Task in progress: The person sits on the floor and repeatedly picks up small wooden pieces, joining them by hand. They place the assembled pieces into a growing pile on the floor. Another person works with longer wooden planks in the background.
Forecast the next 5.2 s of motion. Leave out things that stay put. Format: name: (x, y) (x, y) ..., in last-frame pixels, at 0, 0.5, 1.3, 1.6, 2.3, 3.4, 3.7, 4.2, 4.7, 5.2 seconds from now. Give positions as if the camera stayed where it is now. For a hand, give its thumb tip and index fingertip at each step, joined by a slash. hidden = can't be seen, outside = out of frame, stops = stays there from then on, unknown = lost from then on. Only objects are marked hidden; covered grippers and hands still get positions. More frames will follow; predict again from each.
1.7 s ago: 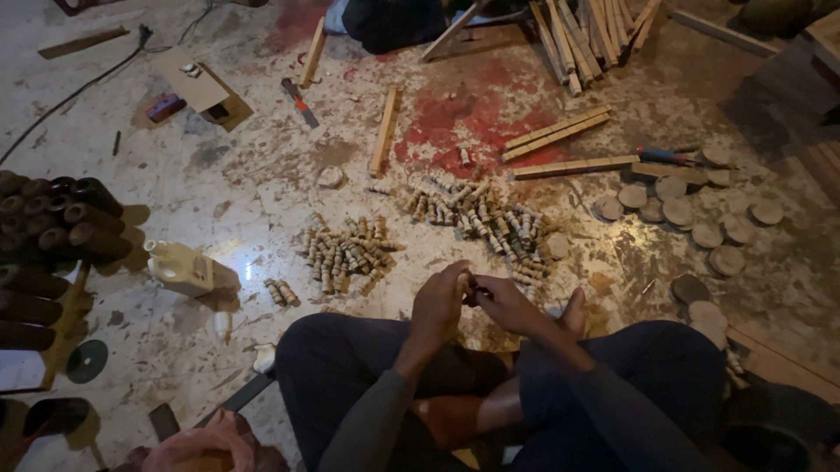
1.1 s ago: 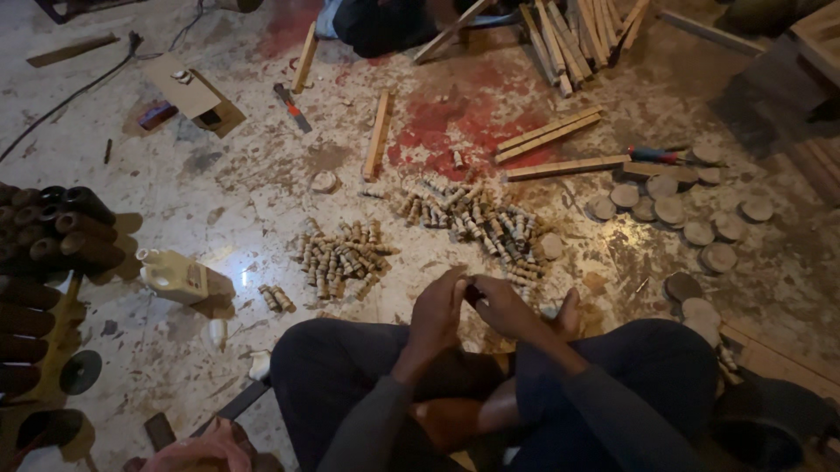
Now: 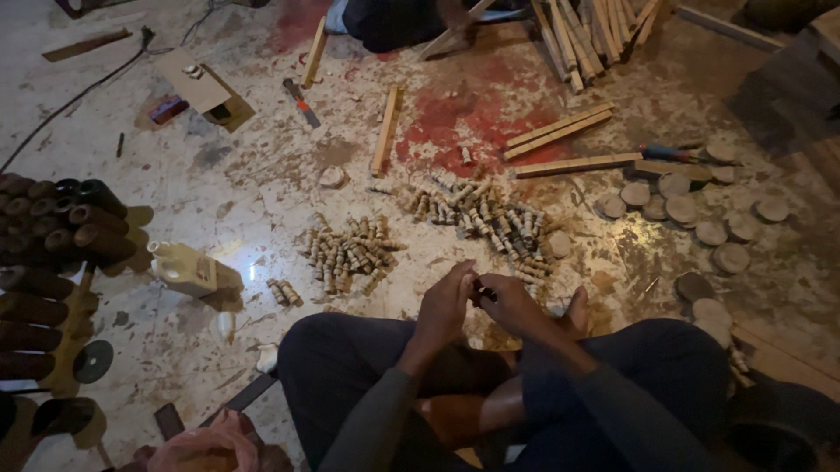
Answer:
small turned wooden spindle: (482, 290) (480, 285) (473, 284) (477, 284) (504, 258) (503, 259) (489, 273) (492, 276) (483, 269) (480, 274)
small reddish sandpaper piece: (469, 277) (470, 276) (463, 276) (471, 281) (492, 254) (489, 258) (480, 264) (492, 260) (482, 262) (475, 268)
left hand: (469, 277)/(470, 261) (467, 281)/(467, 256) (460, 272)/(468, 263) (466, 281)/(465, 253) (383, 165)/(348, 128) (472, 179)/(448, 135) (479, 273)/(470, 241) (481, 280)/(481, 259) (478, 277)/(479, 263) (472, 269)/(469, 271)
right hand: (478, 296)/(474, 288) (474, 289)/(468, 287) (474, 290)/(475, 286) (469, 279)/(463, 287) (495, 250)/(494, 257) (490, 257)/(491, 266) (479, 267)/(475, 271) (481, 257)/(482, 252) (483, 263)/(486, 254) (479, 263)/(478, 267)

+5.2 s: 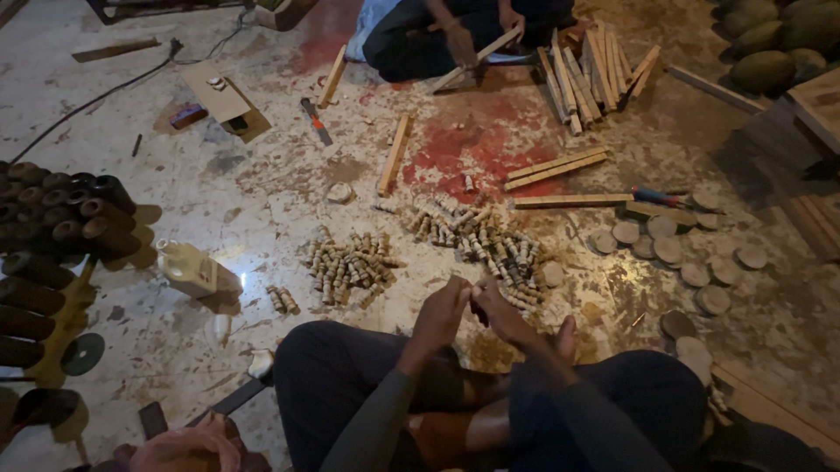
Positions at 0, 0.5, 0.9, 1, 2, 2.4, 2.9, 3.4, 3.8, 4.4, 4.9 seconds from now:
small reddish sandpaper piece: (470, 291) (463, 293) (465, 293) (465, 295) (463, 294) (460, 290) (467, 292) (462, 290) (449, 284) (463, 292) (461, 287)
left hand: (468, 291)/(464, 293) (465, 291)/(464, 292) (466, 293)/(466, 291) (464, 293)/(467, 288) (463, 293)/(464, 292) (461, 291)/(461, 290) (465, 295)/(469, 280) (463, 294)/(465, 288) (450, 285)/(453, 283) (461, 292)/(462, 286) (461, 290)/(463, 289)
right hand: (473, 287)/(472, 291) (472, 308)/(473, 301) (473, 309)/(468, 307) (473, 311)/(469, 311) (471, 311)/(472, 302) (472, 310)/(469, 304) (476, 312)/(473, 304) (473, 312)/(475, 306) (469, 231)/(491, 167) (470, 312)/(468, 297) (467, 305)/(464, 312)

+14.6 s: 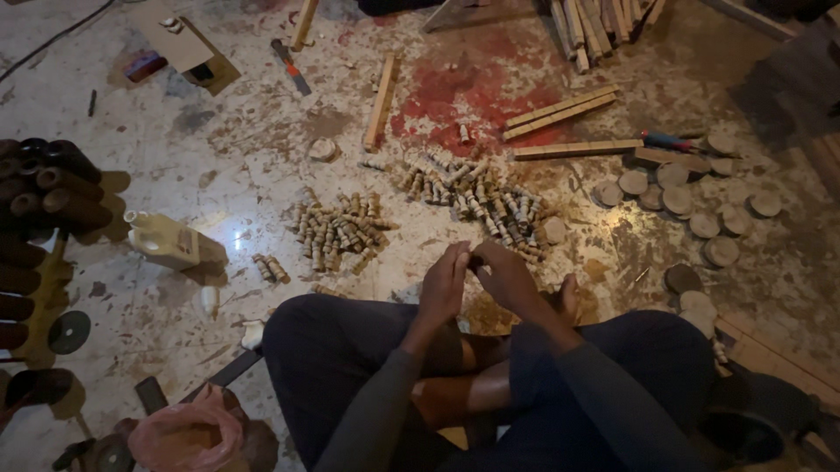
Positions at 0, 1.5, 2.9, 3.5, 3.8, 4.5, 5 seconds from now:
small turned wooden spindle: (474, 260) (488, 253) (495, 248) (488, 254) (480, 260) stops
small reddish sandpaper piece: (465, 256) (473, 251) (481, 234) (485, 241) (474, 244) (466, 245) (465, 248)
left hand: (463, 256)/(465, 244) (489, 64)/(396, 21) (494, 233)/(482, 214) (482, 256)/(474, 246) (472, 247)/(466, 243) (466, 246)/(466, 244) (467, 250)/(459, 244)
right hand: (474, 267)/(476, 257) (478, 246)/(473, 254) (494, 241)/(486, 244) (490, 239)/(484, 244) (482, 247)/(474, 248) (472, 264)/(468, 263) (474, 263)/(471, 262)

